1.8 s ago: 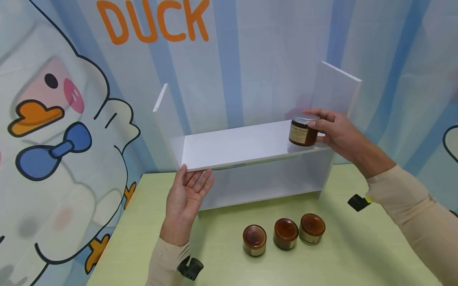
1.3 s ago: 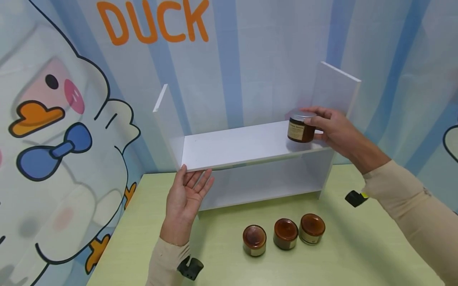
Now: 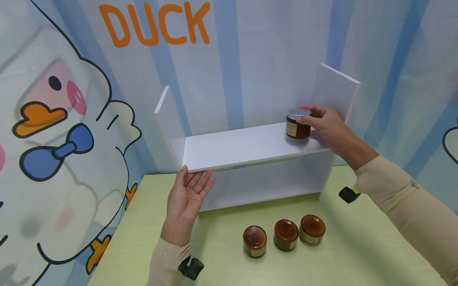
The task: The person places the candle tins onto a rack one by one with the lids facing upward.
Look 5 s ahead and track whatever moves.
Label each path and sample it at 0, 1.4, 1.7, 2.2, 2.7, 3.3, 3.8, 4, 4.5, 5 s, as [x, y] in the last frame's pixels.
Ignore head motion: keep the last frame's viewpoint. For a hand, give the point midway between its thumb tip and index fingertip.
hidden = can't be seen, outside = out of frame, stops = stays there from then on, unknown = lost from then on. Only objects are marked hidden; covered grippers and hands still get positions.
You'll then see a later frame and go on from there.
right hand: [292, 115] [290, 117] [290, 117] [288, 118] [286, 117] [288, 109] [296, 104] [300, 107] [311, 120] [315, 135]

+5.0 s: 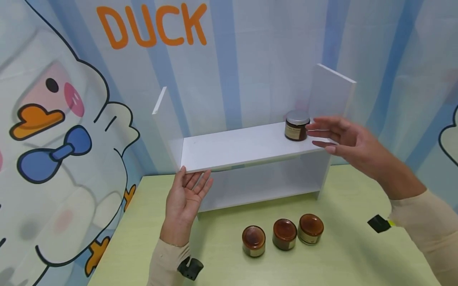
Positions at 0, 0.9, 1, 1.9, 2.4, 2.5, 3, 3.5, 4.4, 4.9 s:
right hand: [313, 135] [316, 167] [316, 170] [315, 187] [316, 191] [316, 191] [315, 193] [315, 195] [312, 202] [311, 202]

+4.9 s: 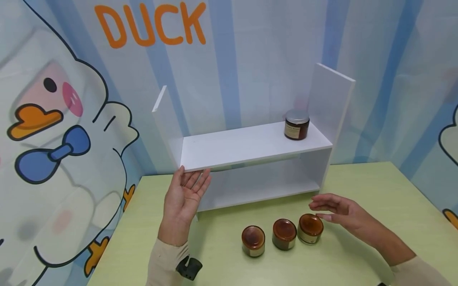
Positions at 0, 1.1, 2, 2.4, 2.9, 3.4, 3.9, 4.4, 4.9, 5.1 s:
right hand: [311, 202] [308, 209] [306, 215] [306, 217] [304, 218] [302, 219] [302, 219] [304, 218] stops

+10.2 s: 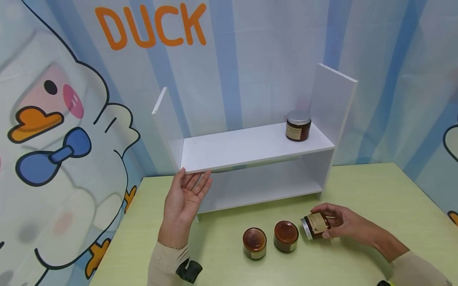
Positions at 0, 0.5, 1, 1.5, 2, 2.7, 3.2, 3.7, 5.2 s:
amber candle jar with silver lid: [316, 226] [317, 225] [318, 223] [319, 224] [319, 224] [320, 223] [321, 223] [323, 222] [325, 224]

